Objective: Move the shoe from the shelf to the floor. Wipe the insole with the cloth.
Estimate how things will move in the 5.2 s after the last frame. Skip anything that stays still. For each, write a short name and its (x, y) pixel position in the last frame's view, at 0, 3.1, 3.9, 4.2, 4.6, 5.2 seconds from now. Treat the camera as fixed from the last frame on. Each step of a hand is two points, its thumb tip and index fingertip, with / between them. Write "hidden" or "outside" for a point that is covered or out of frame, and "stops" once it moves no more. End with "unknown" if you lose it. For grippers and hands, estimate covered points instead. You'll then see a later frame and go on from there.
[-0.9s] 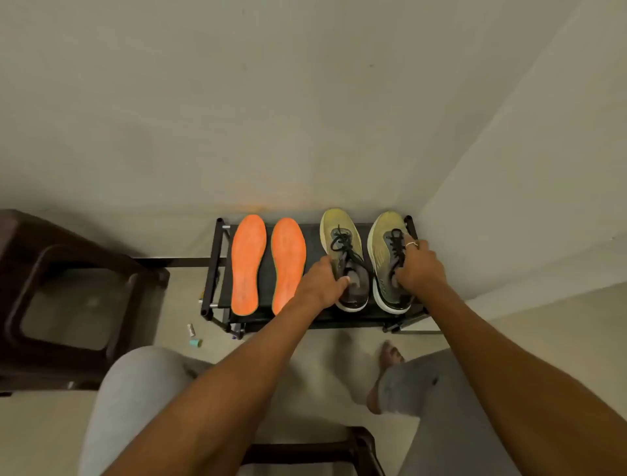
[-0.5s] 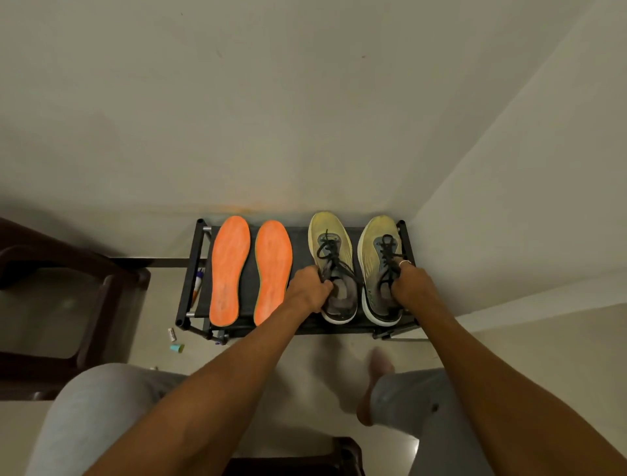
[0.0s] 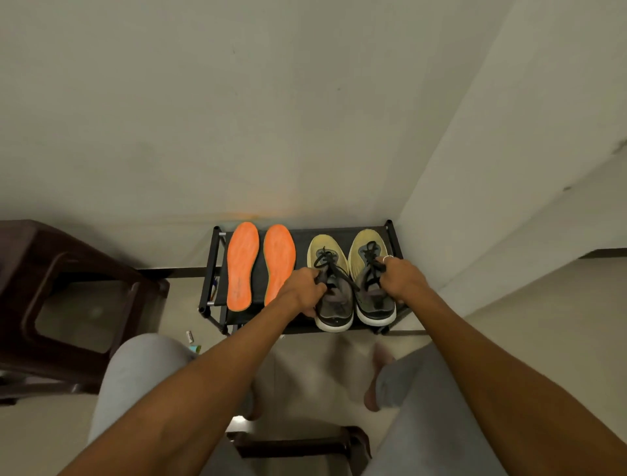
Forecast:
olive sneaker with black laces: (330, 282) (316, 367) (313, 372) stops
olive sneaker with black laces: (371, 277) (344, 362) stops
left hand: (320, 288)/(322, 288) (317, 365)/(315, 358) (278, 330)/(271, 334) (186, 296)/(192, 292) outside outside
right hand: (386, 277)/(381, 264) (351, 357)/(352, 350) (289, 320)/(290, 323) (215, 293)/(217, 303) (56, 294)/(52, 298) outside

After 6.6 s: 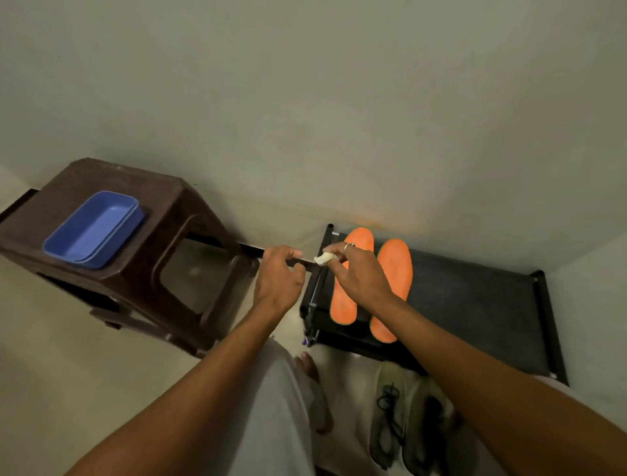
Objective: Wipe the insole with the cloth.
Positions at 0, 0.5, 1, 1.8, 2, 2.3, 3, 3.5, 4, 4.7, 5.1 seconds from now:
small white cloth: (325, 259) (350, 294) (340, 298) (339, 306) (338, 305) (341, 296) (338, 301) (345, 295) (340, 305) (340, 308) (341, 294)
left hand: (300, 265)/(304, 256) (327, 299)/(322, 298) (329, 297)/(329, 285) (330, 316)/(338, 275) stops
right hand: (331, 261)/(327, 255) (355, 292)/(350, 287) (343, 296)/(346, 297) (347, 298)/(344, 301) (343, 304)/(345, 310) (348, 296)/(355, 302) (341, 302)/(346, 308) (353, 297)/(356, 300) (347, 306)/(351, 309) (350, 304)/(357, 305) (349, 291)/(356, 298)

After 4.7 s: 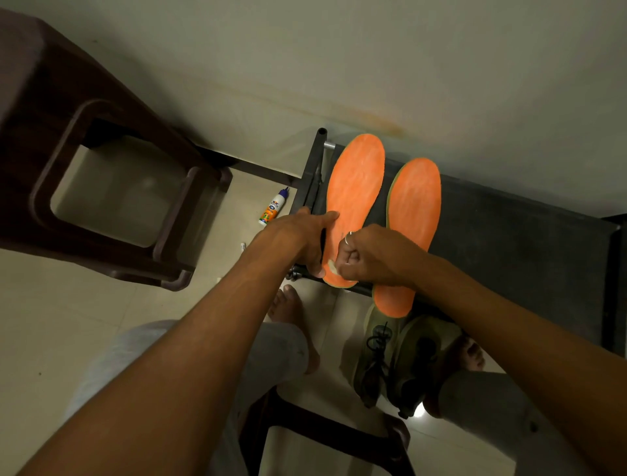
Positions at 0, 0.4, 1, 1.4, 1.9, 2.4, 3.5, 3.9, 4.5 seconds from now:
small white cloth: (333, 267) (336, 245) (336, 245) (339, 239) (338, 267) (344, 243) (333, 270) (346, 278) (340, 276)
right hand: (347, 260)/(359, 266) (349, 241)/(357, 251) (348, 239)/(356, 250) (351, 236)/(362, 247) (341, 252)/(347, 260) (351, 243)/(360, 252) (339, 263)/(344, 269) (348, 262)/(356, 269) (340, 266)/(346, 274)

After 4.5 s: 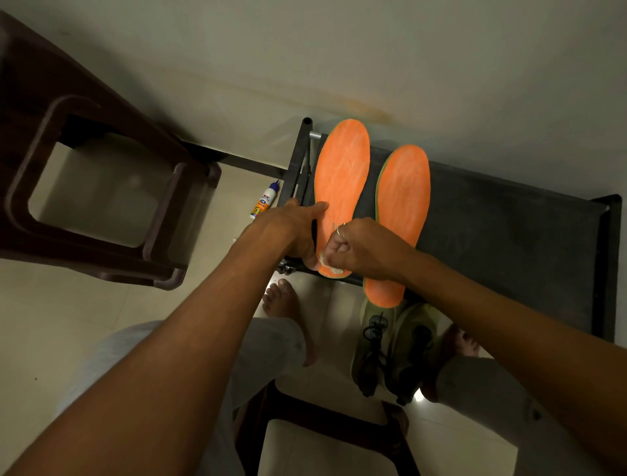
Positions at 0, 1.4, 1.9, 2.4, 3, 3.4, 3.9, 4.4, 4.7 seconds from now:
small white cloth: (332, 268) (325, 255) (333, 264) (331, 248) (338, 247) (334, 243) (322, 265) (329, 244) (327, 251)
left hand: (314, 270)/(322, 202) (311, 262)/(322, 201) (320, 242)/(323, 198) (320, 253)/(323, 201) (316, 256)/(324, 200) (314, 256)/(323, 200) (307, 243)/(323, 199) stops
right hand: (331, 258)/(338, 267) (330, 255)/(331, 257) (338, 259)/(335, 260) (333, 256)/(334, 257) (339, 248)/(339, 249) (334, 247)/(335, 250) (322, 258)/(326, 264) (330, 244)/(334, 251) (332, 248)/(335, 254)

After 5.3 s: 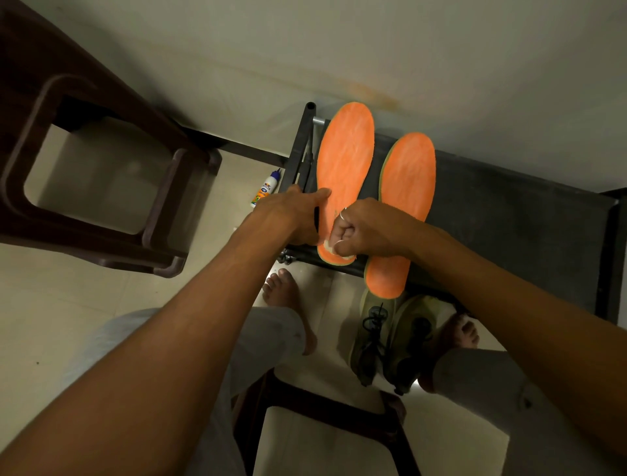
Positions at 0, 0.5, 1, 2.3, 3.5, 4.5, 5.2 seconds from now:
small white cloth: (330, 247) (333, 216) (323, 233) (335, 214) (333, 213) (333, 203) (332, 220)
right hand: (337, 246)/(337, 248) (338, 217)/(337, 220) (333, 230)/(337, 237) (333, 222)/(328, 223) (327, 215)/(333, 222) (331, 203)/(335, 207) (328, 222)/(329, 226)

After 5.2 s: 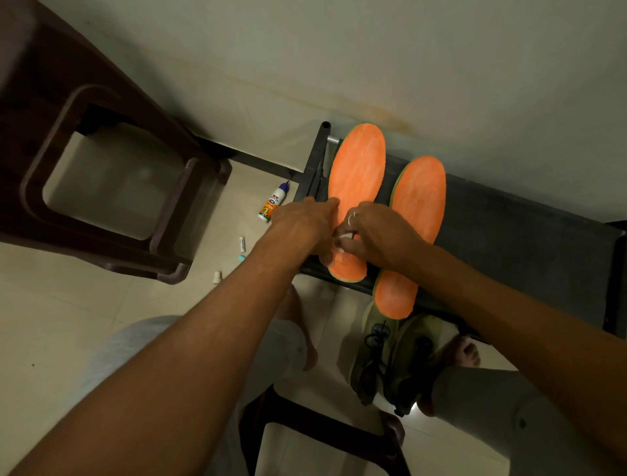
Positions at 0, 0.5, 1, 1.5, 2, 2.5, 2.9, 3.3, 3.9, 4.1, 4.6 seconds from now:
small white cloth: (343, 237) (343, 229) (345, 244) (354, 255) (360, 241) (360, 251) (359, 231) (359, 236) (347, 226) (342, 258) (348, 241)
right hand: (338, 239)/(339, 243) (337, 235)/(341, 240) (343, 240)/(351, 249) (356, 248)/(363, 253) (358, 244)/(361, 246) (358, 246)/(360, 245) (357, 237)/(361, 237) (354, 248)/(358, 245) (340, 232)/(343, 235) (341, 244)/(344, 245) (345, 241)/(350, 242)

